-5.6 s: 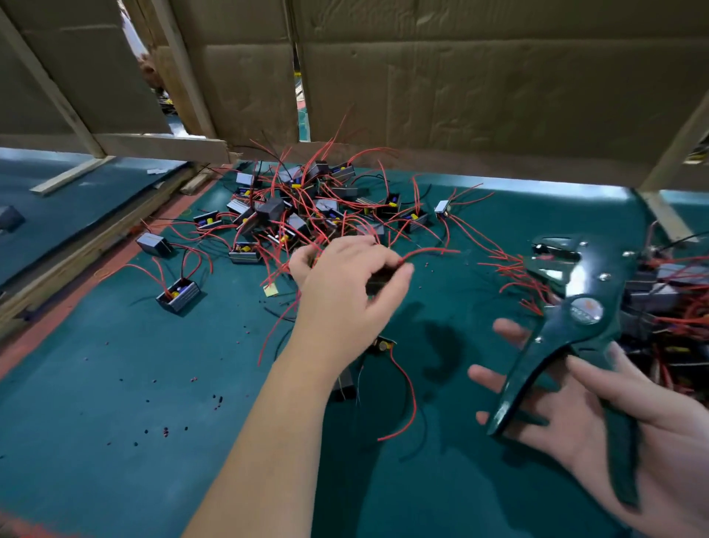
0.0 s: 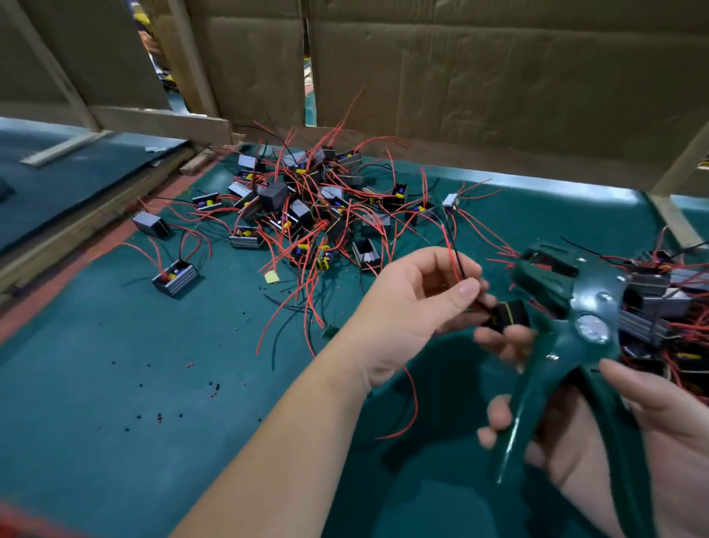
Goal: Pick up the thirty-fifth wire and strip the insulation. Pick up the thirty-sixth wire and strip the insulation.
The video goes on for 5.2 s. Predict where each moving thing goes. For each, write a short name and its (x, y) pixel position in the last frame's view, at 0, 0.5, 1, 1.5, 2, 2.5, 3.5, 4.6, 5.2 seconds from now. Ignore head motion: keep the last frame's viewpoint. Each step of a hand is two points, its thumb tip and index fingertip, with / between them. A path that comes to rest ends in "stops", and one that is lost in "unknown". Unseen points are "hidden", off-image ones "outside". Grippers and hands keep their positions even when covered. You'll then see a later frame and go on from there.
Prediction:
green wire stripper: hidden hidden hidden hidden (697, 320) (664, 324) (585, 347) (589, 370) (588, 371)
small black module with wires: (245, 237) (245, 237) (245, 237) (308, 259) (429, 301) (427, 311) (424, 334) (436, 341) (428, 340)

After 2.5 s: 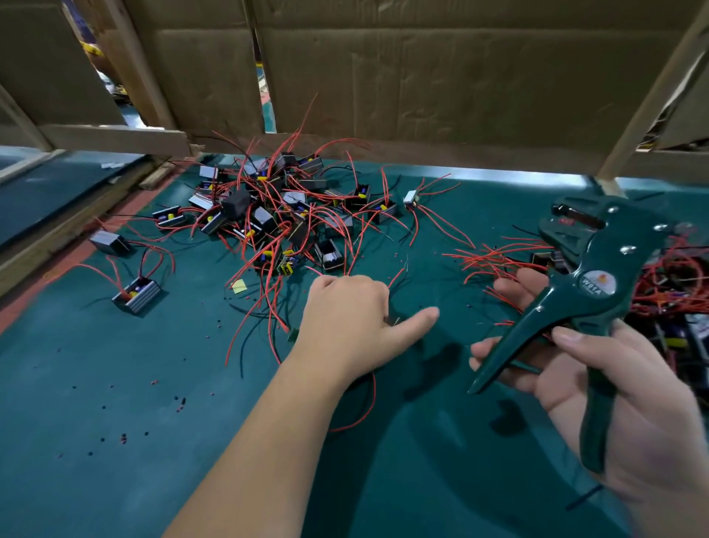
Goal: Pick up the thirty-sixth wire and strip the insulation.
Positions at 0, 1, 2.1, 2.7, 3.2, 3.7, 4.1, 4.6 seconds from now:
green wire stripper: (588, 300) (519, 327) (516, 348) (516, 350) (541, 323) (510, 342) stops
small black module with wires: (386, 307) (384, 329) (387, 334) (380, 335) (366, 331) (377, 329) hidden hidden
left hand: (436, 308)/(373, 323) (402, 268)/(415, 267) (434, 262)/(442, 255) (432, 279)/(433, 287) (399, 247)/(411, 262) (415, 262)/(425, 265) (422, 266)/(431, 274) (420, 267)/(429, 276)
right hand: (565, 345)/(516, 285) (507, 386)/(448, 319) (501, 380)/(451, 377) (503, 369)/(455, 384) (535, 324)/(472, 327) (524, 361)/(438, 361) (512, 372)/(436, 374) (514, 359)/(441, 373)

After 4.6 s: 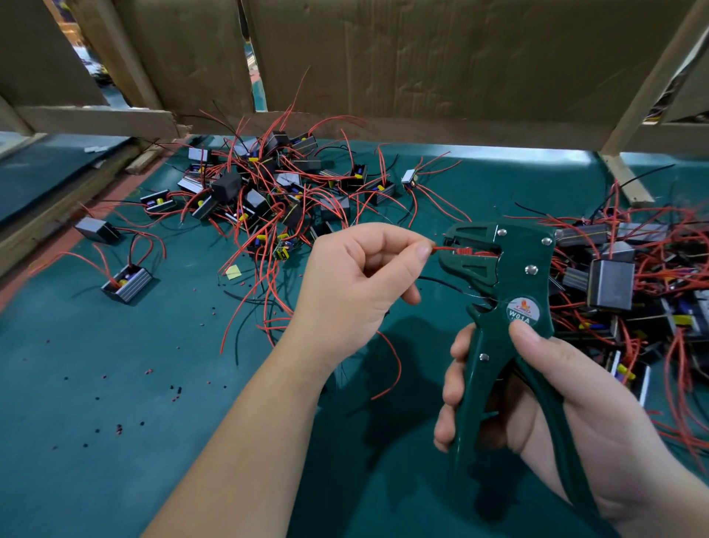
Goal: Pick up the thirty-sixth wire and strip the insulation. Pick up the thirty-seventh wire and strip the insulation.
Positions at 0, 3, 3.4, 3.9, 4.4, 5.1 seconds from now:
green wire stripper: (517, 327) (608, 286) (609, 285) (604, 284) stops
small black module with wires: hidden (320, 223) (374, 248) (371, 217) (369, 194) (360, 229)
left hand: (422, 247)/(432, 257) (305, 199)/(289, 250) (402, 242)/(391, 238) (356, 189)/(362, 199) (336, 217)/(364, 191) (373, 217)/(371, 167)
right hand: (527, 342)/(446, 358) (567, 317)/(555, 287) (577, 317)/(554, 281) (579, 314)/(554, 278) (611, 323)/(521, 254) (613, 327)/(556, 271)

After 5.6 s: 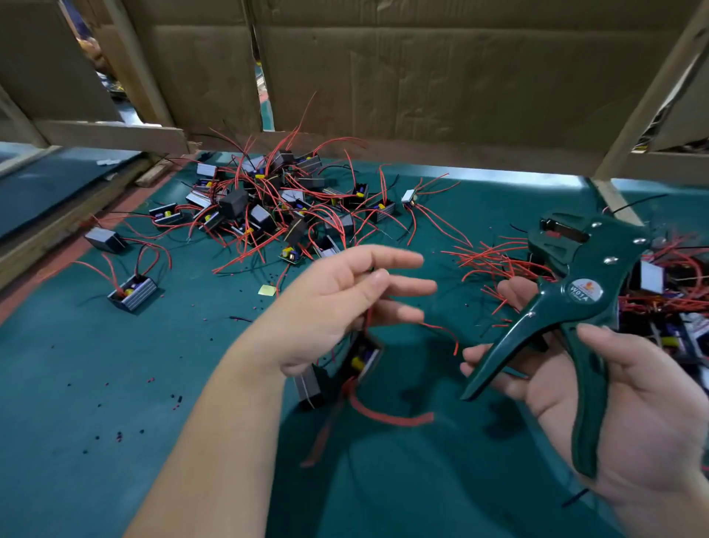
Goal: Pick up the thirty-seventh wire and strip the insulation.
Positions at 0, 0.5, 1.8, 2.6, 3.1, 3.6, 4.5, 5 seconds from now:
green wire stripper: (576, 306) (557, 313) (537, 323) (507, 349) (505, 351) (503, 353) (504, 338) (505, 344)
small black module with wires: (360, 357) (375, 347) (385, 315) hidden hidden hidden (383, 315) (390, 323)
left hand: (390, 273)/(417, 262) (397, 273)/(404, 271) (396, 258)/(403, 266) (421, 271)/(429, 273) (415, 266)/(417, 271) (417, 267)/(411, 271) (407, 263)/(412, 271) (429, 270)/(433, 279)
right hand: (600, 349)/(506, 284) (581, 364)/(481, 298) (547, 338)/(443, 299) (486, 386)/(444, 383) unknown

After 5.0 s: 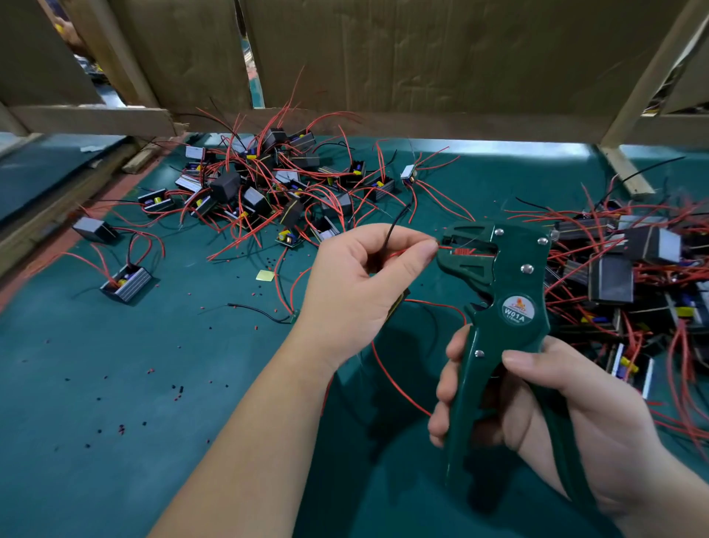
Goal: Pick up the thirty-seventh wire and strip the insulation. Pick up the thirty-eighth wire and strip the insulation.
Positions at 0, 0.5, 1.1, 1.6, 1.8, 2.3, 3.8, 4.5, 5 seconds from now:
green wire stripper: (519, 319) (520, 327) (564, 295) (507, 316) (549, 298) (645, 255) (577, 286) (516, 310) (538, 302)
small black module with wires: (395, 303) (398, 303) (399, 333) (446, 292) hidden hidden hidden hidden hidden
small black module with wires: hidden hidden hidden hidden hidden hidden (448, 289) (426, 340) (379, 313)
left hand: (435, 246)/(440, 254) (436, 249)/(438, 257) (424, 302)/(425, 298) (412, 239)/(412, 243) (396, 228)/(397, 233) (325, 248)/(325, 222) (403, 293)/(454, 263) (428, 265)/(438, 260) (408, 226)/(425, 230)

